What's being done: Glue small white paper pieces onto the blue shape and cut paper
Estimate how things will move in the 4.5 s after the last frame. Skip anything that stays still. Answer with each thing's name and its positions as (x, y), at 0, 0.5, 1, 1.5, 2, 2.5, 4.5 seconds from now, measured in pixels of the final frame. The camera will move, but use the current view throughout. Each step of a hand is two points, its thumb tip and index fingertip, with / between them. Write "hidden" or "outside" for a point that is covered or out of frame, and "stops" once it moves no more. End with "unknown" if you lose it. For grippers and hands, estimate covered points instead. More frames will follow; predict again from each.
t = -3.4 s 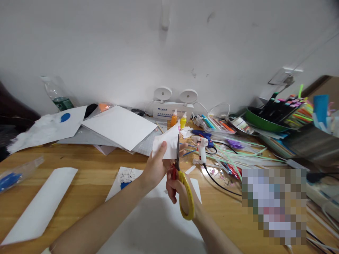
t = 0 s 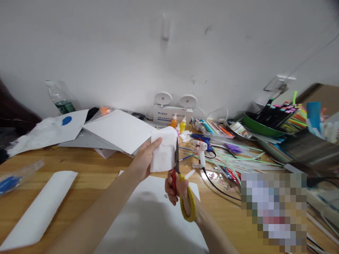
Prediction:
left hand: (163, 137)/(169, 134) (169, 142)/(175, 139) (166, 140)/(173, 137) (164, 139)/(169, 135) (164, 139)/(170, 135) (168, 142)/(174, 138) (168, 143)/(175, 140)

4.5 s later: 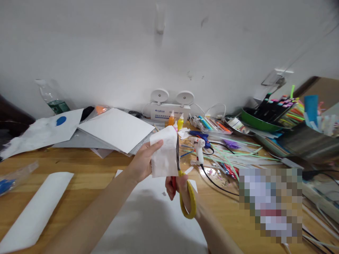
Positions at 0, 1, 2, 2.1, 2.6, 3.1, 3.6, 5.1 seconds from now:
white tissue paper piece: (164, 152) (164, 152) (166, 154) (166, 154) (162, 155) (164, 156) (166, 157) (163, 159)
right hand: (183, 175)/(171, 190) (181, 177)/(172, 192) (188, 177)/(179, 198) (186, 177)/(178, 196) (182, 178)/(179, 200) (182, 174)/(175, 195) (184, 175)/(181, 200) (182, 177)/(174, 197)

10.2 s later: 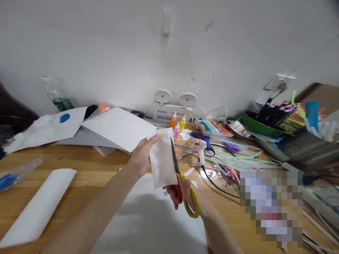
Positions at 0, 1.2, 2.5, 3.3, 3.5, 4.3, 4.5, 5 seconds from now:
scissors with yellow and red handles: (180, 178) (187, 153) (197, 156) (175, 174) (175, 175) (176, 175) stops
white tissue paper piece: (163, 159) (114, 159) (161, 167) (152, 153) (152, 153) (155, 154) (156, 155) (158, 154)
left hand: (160, 135)/(165, 135) (104, 110)/(99, 101) (166, 143)/(170, 142) (149, 130)/(156, 127) (150, 130)/(157, 128) (153, 132)/(157, 131) (154, 132)/(159, 132) (156, 133)/(162, 132)
right hand: (185, 181)/(165, 191) (186, 163)/(184, 154) (186, 161)/(189, 153) (169, 181)/(166, 179) stops

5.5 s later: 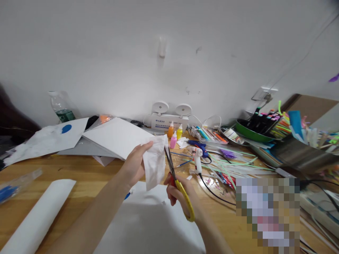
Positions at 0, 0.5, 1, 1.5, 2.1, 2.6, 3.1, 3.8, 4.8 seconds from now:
white tissue paper piece: (155, 162) (159, 165) (164, 167) (166, 168) (165, 169) (165, 169) (166, 169) (165, 168) (161, 166)
left hand: (155, 142)/(161, 139) (160, 147)/(165, 145) (166, 153)/(171, 154) (168, 155)/(172, 157) (169, 155)/(175, 155) (168, 153)/(175, 154) (169, 155)/(177, 155) (169, 154)/(176, 158) (164, 151)/(169, 153)
right hand: (169, 188)/(167, 187) (170, 185)/(168, 185) (172, 184)/(171, 187) (172, 181)/(172, 189) (172, 178)/(175, 193) (169, 178)/(177, 188) unknown

